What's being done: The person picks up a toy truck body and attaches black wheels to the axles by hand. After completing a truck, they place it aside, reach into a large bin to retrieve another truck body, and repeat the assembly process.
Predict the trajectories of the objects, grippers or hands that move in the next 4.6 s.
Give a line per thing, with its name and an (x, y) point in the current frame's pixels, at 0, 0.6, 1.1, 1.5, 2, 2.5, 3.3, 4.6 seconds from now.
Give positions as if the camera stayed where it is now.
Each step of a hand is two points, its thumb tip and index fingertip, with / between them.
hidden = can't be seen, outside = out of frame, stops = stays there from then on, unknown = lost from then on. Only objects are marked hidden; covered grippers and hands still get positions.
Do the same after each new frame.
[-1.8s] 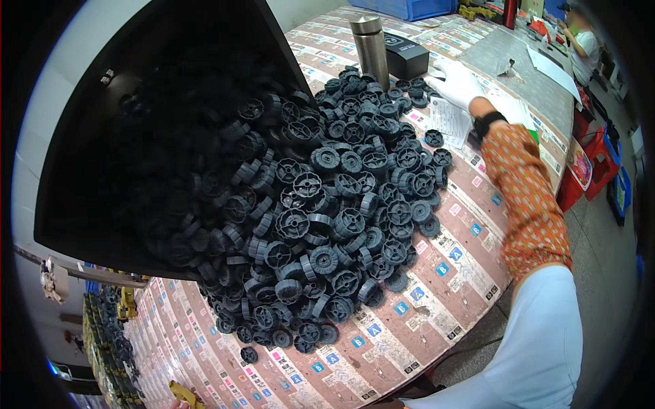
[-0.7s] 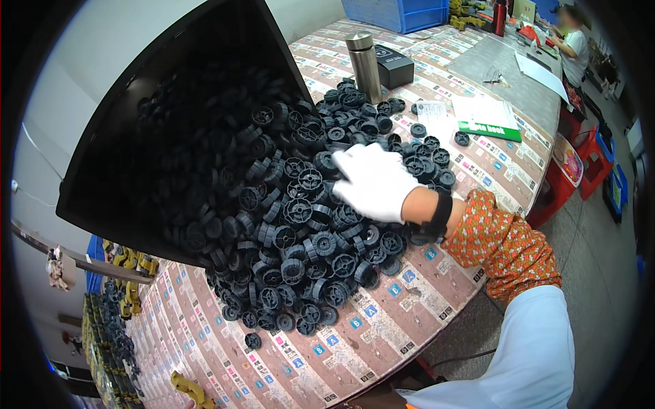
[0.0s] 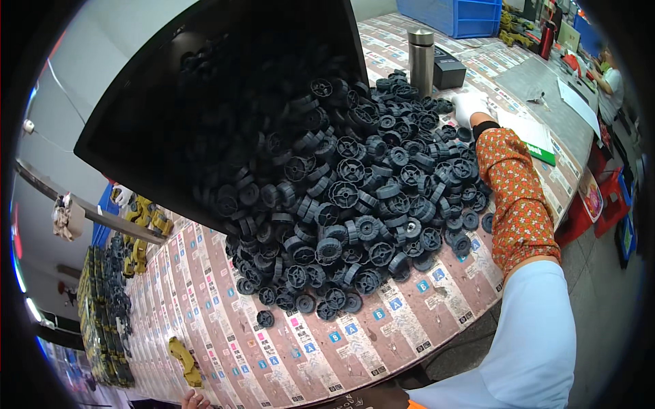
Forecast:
yellow toy truck body: (185, 362) (185, 362) (185, 362) (185, 362) (185, 362) (185, 362) (195, 353) outside
black toy wheel: hidden hidden (532, 209) (532, 209) (532, 209) (453, 300) (301, 358) (289, 366)
left hand: (193, 398)/(193, 390) (197, 390)/(196, 383) (177, 390)/(176, 381) (179, 383)/(179, 374) (208, 397)/(208, 390) (204, 407)/(204, 401) (183, 344)/(170, 343) outside/(247, 385)
right hand: (456, 114)/(454, 104) (499, 134)/(492, 126) (521, 164)/(514, 150) (473, 198)/(481, 176) (446, 209)/(444, 180) (442, 331)/(438, 312) (284, 390)/(260, 375) (276, 401)/(260, 372)

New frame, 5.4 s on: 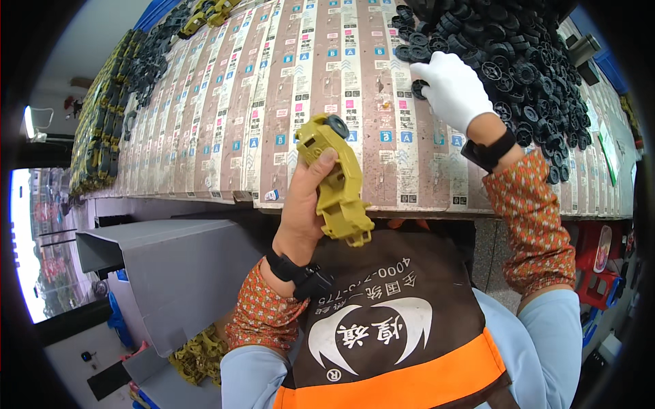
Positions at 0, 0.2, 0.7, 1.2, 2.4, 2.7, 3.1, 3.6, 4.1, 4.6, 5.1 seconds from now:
yellow toy truck body: (336, 180) (317, 165) (320, 158) (325, 161) (368, 190) (358, 147) (351, 156) (363, 175) (374, 180) (380, 183) (352, 168)
black toy wheel: (338, 126) (310, 114) (308, 107) (314, 110) (377, 176) (392, 192) hidden hidden hidden hidden hidden
black toy wheel: (420, 89) (424, 94) (372, 163) (372, 168) (333, 147) (322, 141) hidden hidden hidden hidden hidden
black toy wheel: (436, 73) (436, 73) (436, 73) (436, 73) (436, 73) (436, 73) (434, 75) (389, 133) (398, 141) (406, 162) (367, 125)
left hand: (328, 153)/(335, 140) (302, 140)/(315, 132) (317, 134)/(310, 125) (328, 140)/(314, 126) (326, 166)/(345, 129) (322, 150)/(320, 109) (325, 128)/(330, 110) (355, 149)/(346, 123) (383, 162)/(356, 129) (395, 173)/(366, 133) (353, 145)/(346, 121)
right hand: (434, 79)/(426, 75) (432, 88)/(427, 82) (376, 170)/(370, 147) (377, 178)/(367, 155) (418, 169)/(410, 143) (412, 164)/(410, 168) (435, 72)/(445, 68) (386, 144)/(381, 126) (397, 153)/(390, 129) (411, 184)/(401, 140) (466, 84)/(457, 75)

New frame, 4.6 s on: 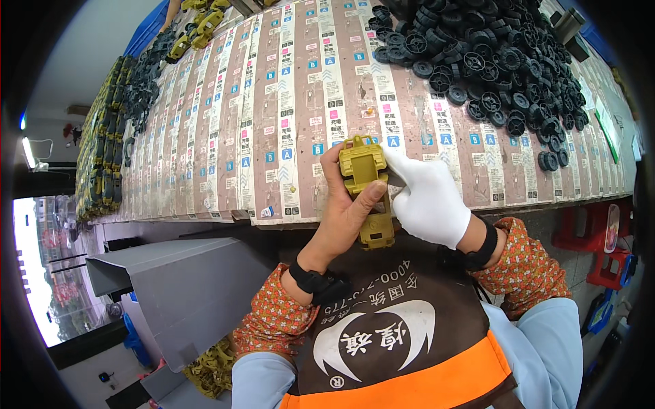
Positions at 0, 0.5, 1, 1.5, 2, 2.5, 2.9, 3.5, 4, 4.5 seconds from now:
yellow toy truck body: (368, 192) (338, 181) (321, 167) (311, 171) (268, 152) (210, 14) hidden hidden hidden hidden
black toy wheel: (390, 169) (345, 137) (308, 124) (299, 133) hidden hidden hidden hidden hidden hidden
black toy wheel: (440, 81) (438, 85) (376, 174) (364, 192) (293, 197) hidden hidden hidden hidden hidden
left hand: (382, 181)/(350, 143) (335, 158)/(329, 133) (322, 144)/(297, 133) (322, 152)/(266, 132) (257, 161)/(232, 154) (241, 316)/(237, 296) (199, 367)/(201, 359) (298, 379)/(283, 381) (290, 376)/(282, 383) (266, 358)/(264, 352)
right hand: (400, 189)/(386, 146) (450, 79)/(439, 70) (380, 183)/(371, 168) (385, 206)/(366, 180) (297, 189)/(305, 161) (220, 15)/(213, 11) (182, 142)/(183, 137) (284, 327)/(276, 328) (287, 345)/(263, 350) (267, 315)/(246, 313)

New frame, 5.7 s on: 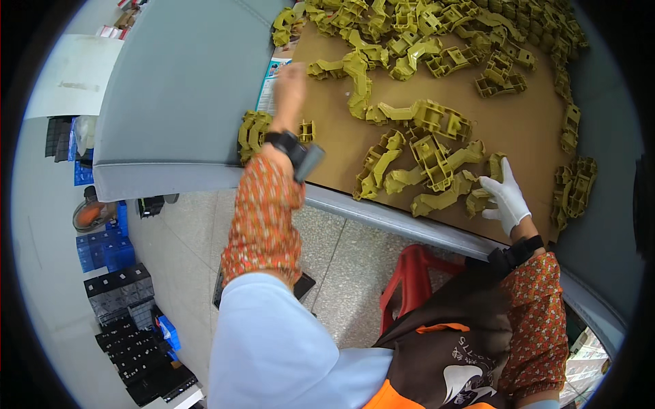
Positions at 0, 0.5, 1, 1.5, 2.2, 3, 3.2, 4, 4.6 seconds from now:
bunch of yellow truck bodies: (425, 158) (428, 159) (425, 159) (459, 166) (473, 122) (489, 133) (509, 124) hidden hidden
left hand: (299, 66)/(302, 65) (294, 92)/(292, 108) (355, 110)/(340, 99) (411, 140)/(397, 130) (433, 122)/(427, 123) (458, 138)/(452, 110) (468, 139)/(458, 94) unknown
right hand: (482, 175)/(502, 160) (487, 180)/(506, 170) (495, 156)/(510, 166) (502, 176)/(535, 167) (491, 147)/(513, 153) (481, 165)/(506, 143) (480, 169)/(520, 134) unknown

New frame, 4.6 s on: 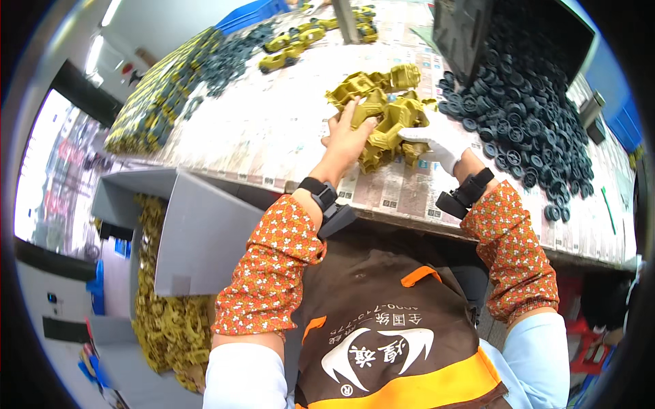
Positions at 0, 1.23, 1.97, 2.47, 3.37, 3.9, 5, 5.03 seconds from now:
bunch of yellow truck bodies: (381, 115) (417, 106) stops
yellow toy truck body: hidden (453, 124) (462, 108) (450, 173) (428, 209) (432, 210) (431, 194) (430, 190)
black toy wheel: (565, 214) (577, 219) (504, 155) (474, 164) (459, 178) (459, 185) (454, 157) (452, 153)
left hand: (371, 120)/(353, 100) (374, 109)/(373, 101) (468, 143)/(450, 82) (432, 149)/(414, 131) (437, 178)/(431, 179) (443, 190)/(433, 172) (441, 177)/(435, 170) (438, 175)/(434, 170)
right hand: (402, 131)/(408, 109) (571, 217)/(579, 211) (499, 167)/(500, 153) (463, 180)/(468, 163) (453, 195)/(456, 172) (455, 203)/(457, 180) (506, 165)/(502, 155) (507, 165)/(502, 155)

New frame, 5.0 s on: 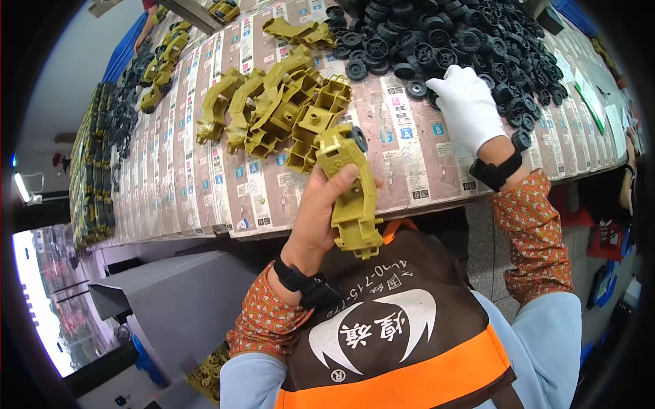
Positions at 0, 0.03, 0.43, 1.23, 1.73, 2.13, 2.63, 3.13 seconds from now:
yellow toy truck body: (350, 191) (347, 188) (332, 170) (342, 170) (367, 180) (374, 200) (350, 195) (362, 206)
black toy wheel: (359, 138) (354, 135) (329, 118) (346, 129) hidden hidden hidden hidden
black toy wheel: (435, 99) (434, 98) (413, 138) (384, 195) hidden hidden hidden hidden
black toy wheel: hidden hidden (449, 104) (449, 104) (451, 105) (395, 132) (390, 175) (380, 164)
left hand: (352, 169)/(348, 151) (348, 168)/(347, 151) (333, 149)/(328, 128) (357, 159)/(322, 130) (361, 157)/(354, 135) (350, 155)/(383, 149) (320, 154)/(317, 126) (334, 158)/(340, 133)
right hand: (444, 97)/(434, 86) (445, 97)/(434, 86) (417, 145)/(415, 124) (402, 204)/(385, 185) (451, 106)/(453, 94) (397, 137)/(394, 124) (395, 180)/(392, 161) (383, 173)/(374, 149)

